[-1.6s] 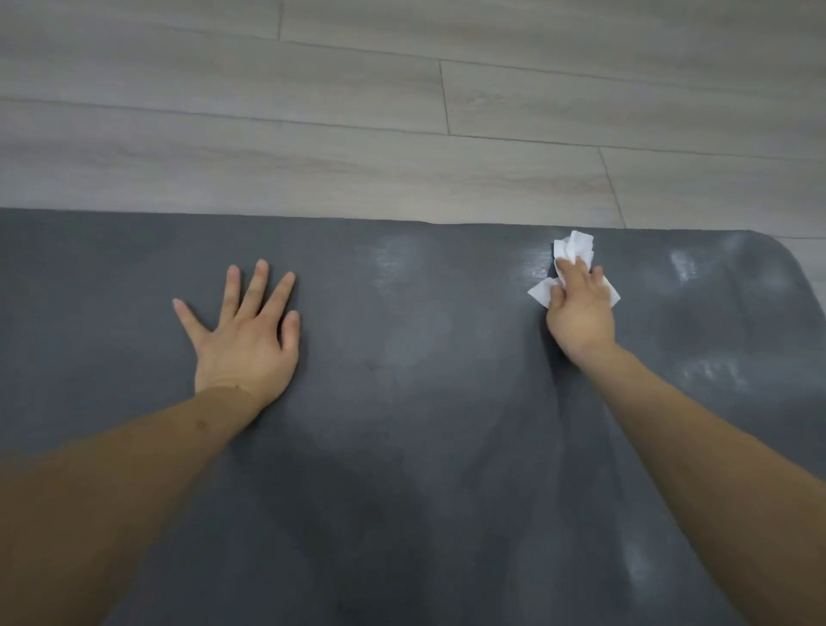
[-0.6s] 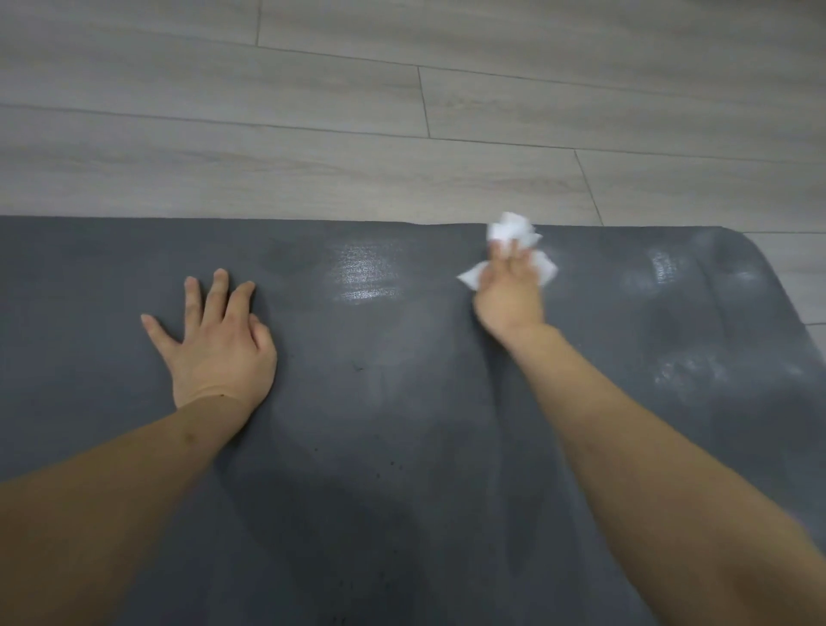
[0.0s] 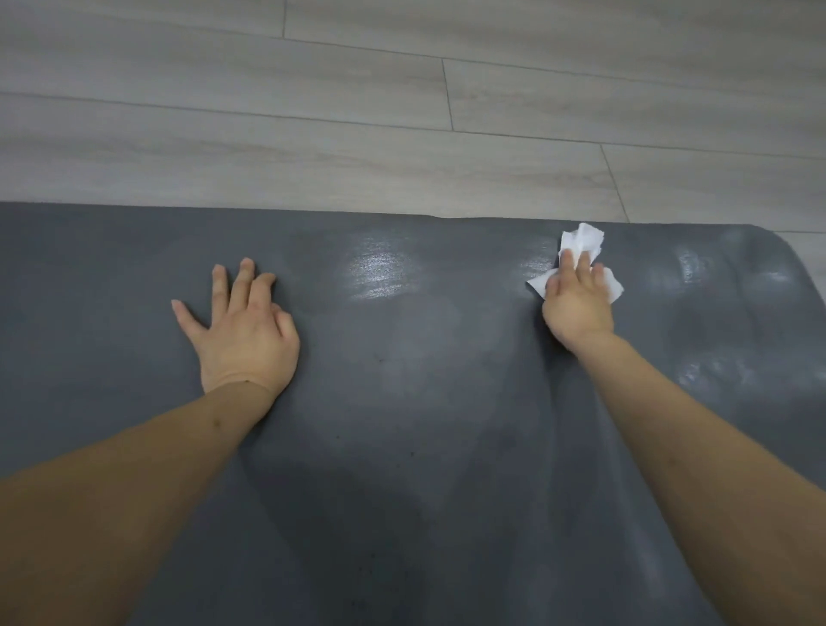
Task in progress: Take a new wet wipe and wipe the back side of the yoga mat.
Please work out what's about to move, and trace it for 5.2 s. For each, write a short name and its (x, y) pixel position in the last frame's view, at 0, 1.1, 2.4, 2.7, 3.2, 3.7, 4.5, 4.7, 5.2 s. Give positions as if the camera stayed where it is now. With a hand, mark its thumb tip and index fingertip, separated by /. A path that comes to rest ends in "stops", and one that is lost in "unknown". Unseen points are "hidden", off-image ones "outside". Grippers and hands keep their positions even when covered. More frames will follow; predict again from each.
white wet wipe: (578, 262) (364, 331) (547, 303) (312, 332) (300, 383) (276, 239) (447, 349) (317, 396) (494, 351)
left hand: (271, 309)/(266, 282) (264, 310)/(261, 275) (266, 323)/(258, 288) (192, 368)/(188, 328) (186, 367)/(186, 325) (184, 368)/(186, 323) (212, 395)/(216, 355) (225, 416)/(212, 372) (231, 415)/(217, 371)
right hand: (562, 279)/(573, 255) (363, 371)/(350, 330) (515, 327)/(532, 291) (303, 371)/(292, 322) (300, 434)/(286, 382) (264, 271)/(265, 235) (419, 377)/(433, 335) (312, 436)/(304, 384) (466, 384)/(483, 339)

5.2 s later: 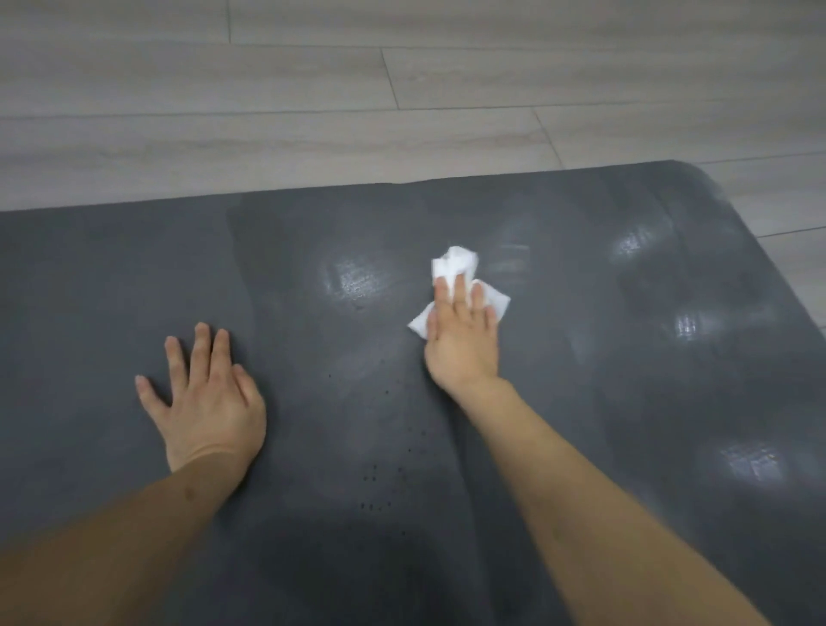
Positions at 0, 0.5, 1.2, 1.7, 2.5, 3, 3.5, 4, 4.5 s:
white wet wipe: (458, 287) (574, 283) (585, 322) (500, 335) (265, 201) (284, 293) (310, 350) (290, 323) (361, 462)
left hand: (232, 369)/(213, 335) (233, 369)/(216, 334) (232, 370)/(215, 336) (232, 371)/(216, 336) (237, 369)/(222, 335) (236, 371)/(223, 338) (232, 369)/(217, 334) (222, 441)/(218, 390) (295, 495)/(225, 434)
right hand: (439, 319)/(448, 279) (562, 306)/(565, 279) (573, 346)/(580, 315) (493, 372)/(492, 333) (262, 227)/(251, 198) (295, 323)/(275, 296) (321, 389)/(300, 353) (288, 358)/(275, 319) (377, 508)/(349, 459)

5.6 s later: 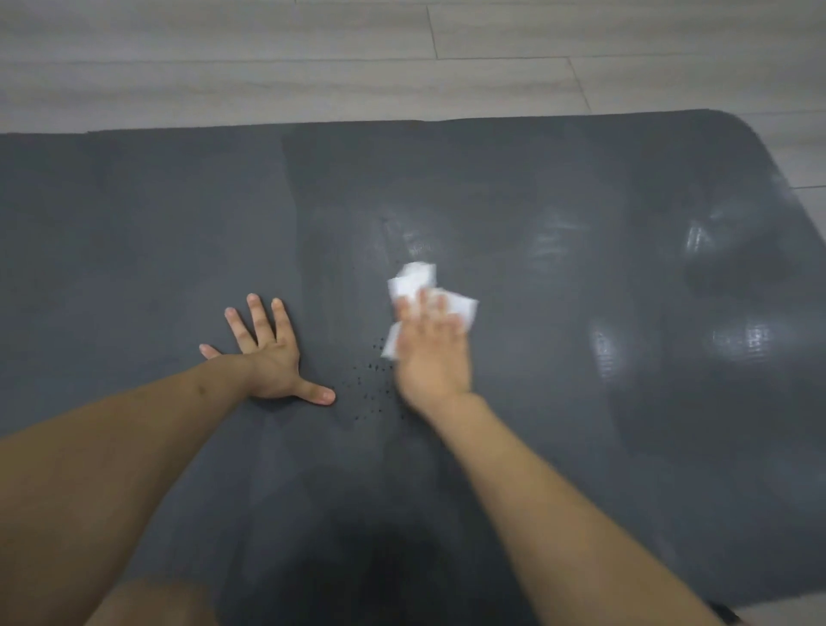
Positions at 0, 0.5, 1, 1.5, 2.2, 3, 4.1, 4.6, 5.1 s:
white wet wipe: (422, 301) (582, 301) (522, 339) (335, 357) (381, 348) (314, 323) (335, 339) (397, 412) (418, 391)
left hand: (346, 401)/(272, 302) (346, 406)/(277, 309) (312, 445)/(260, 346) (308, 454)/(255, 342) (307, 451)/(254, 341) (304, 444)/(252, 336) (263, 393)/(255, 353) (249, 445)/(251, 415) (265, 453)/(269, 421)
right hand: (411, 345)/(415, 291) (564, 321)/(574, 290) (509, 366)/(512, 325) (332, 398)/(321, 353) (377, 383)/(367, 342) (325, 351)/(304, 324) (334, 368)/(321, 333) (402, 446)/(385, 403) (410, 447)/(405, 389)

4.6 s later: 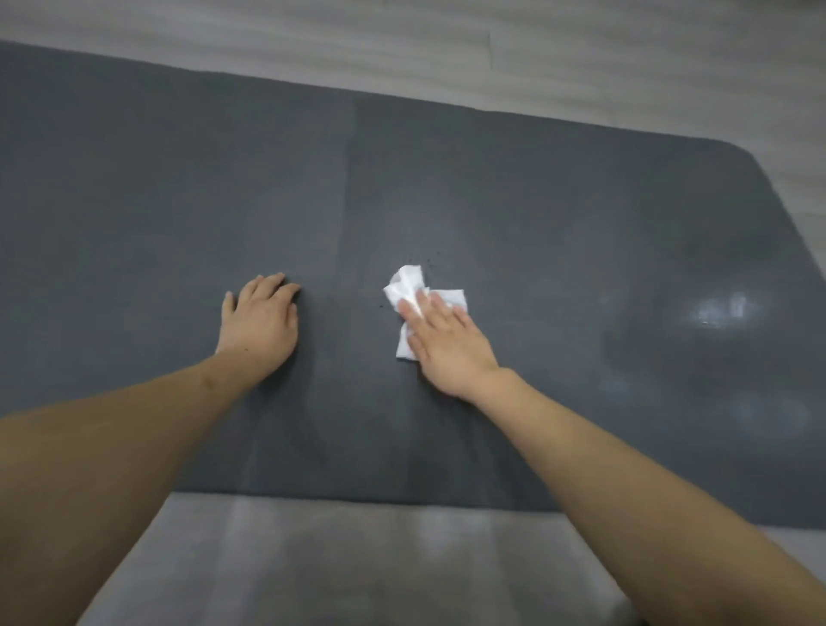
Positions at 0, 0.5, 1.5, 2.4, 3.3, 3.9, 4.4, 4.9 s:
white wet wipe: (418, 302) (437, 292) (353, 370) (486, 348) (419, 297) (333, 339) (341, 407) (417, 400)
left hand: (290, 305)/(295, 288) (302, 314)/(308, 296) (309, 329)/(312, 306) (312, 340)/(313, 317) (291, 351)/(291, 316) (283, 354)/(284, 315) (279, 356)/(281, 318) (322, 345)/(326, 320)
right hand: (417, 330)/(409, 295) (423, 338)/(427, 291) (350, 421)/(334, 371) (493, 391)/(480, 348) (413, 326)/(408, 292) (347, 372)/(327, 341) (348, 450)/(332, 410) (411, 446)/(409, 401)

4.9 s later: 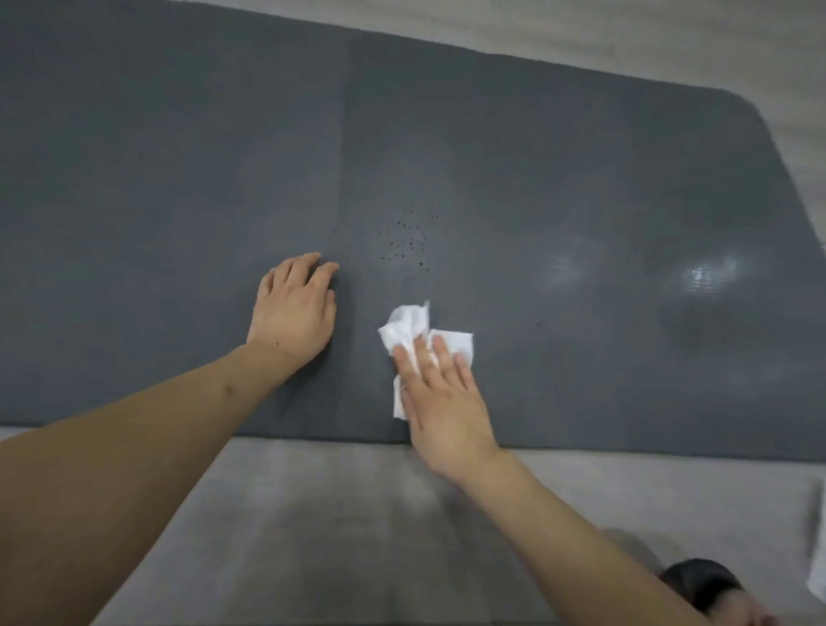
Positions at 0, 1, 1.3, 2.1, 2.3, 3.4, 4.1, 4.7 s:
white wet wipe: (419, 346) (485, 224) (485, 410) (547, 332) (572, 243) (482, 374) (336, 217) (318, 123)
left hand: (324, 293)/(327, 269) (356, 285)/(364, 264) (387, 293)/(394, 271) (469, 311)/(470, 287) (472, 305)/(474, 281) (407, 300)/(413, 275) (230, 239)/(242, 223) (219, 100)/(218, 81)
right hand: (415, 388)/(411, 347) (482, 249)/(471, 220) (520, 451)/(479, 425) (574, 353)/(540, 334) (575, 270)/(560, 242) (503, 406)/(473, 377) (336, 247)/(322, 219) (312, 146)/(308, 120)

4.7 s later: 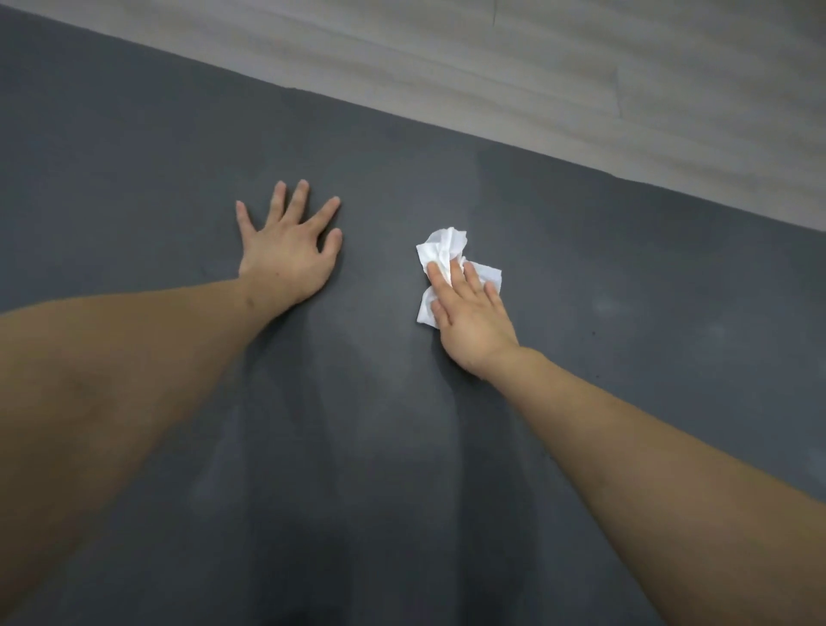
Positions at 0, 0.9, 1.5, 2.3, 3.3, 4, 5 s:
white wet wipe: (452, 268) (448, 135) (450, 136) (454, 140) (264, 80) (269, 77) (383, 108)
left hand: (336, 232)/(332, 200) (312, 156)/(313, 163) (312, 134)/(312, 111) (314, 135)/(313, 113) (188, 108)/(195, 84) (170, 106)/(175, 86) (176, 111)/(181, 92)
right hand: (443, 297)/(436, 260) (432, 153)/(441, 131) (432, 155)/(442, 134) (434, 161)/(443, 141) (244, 104)/(253, 78) (252, 101)/(261, 72) (371, 129)/(379, 104)

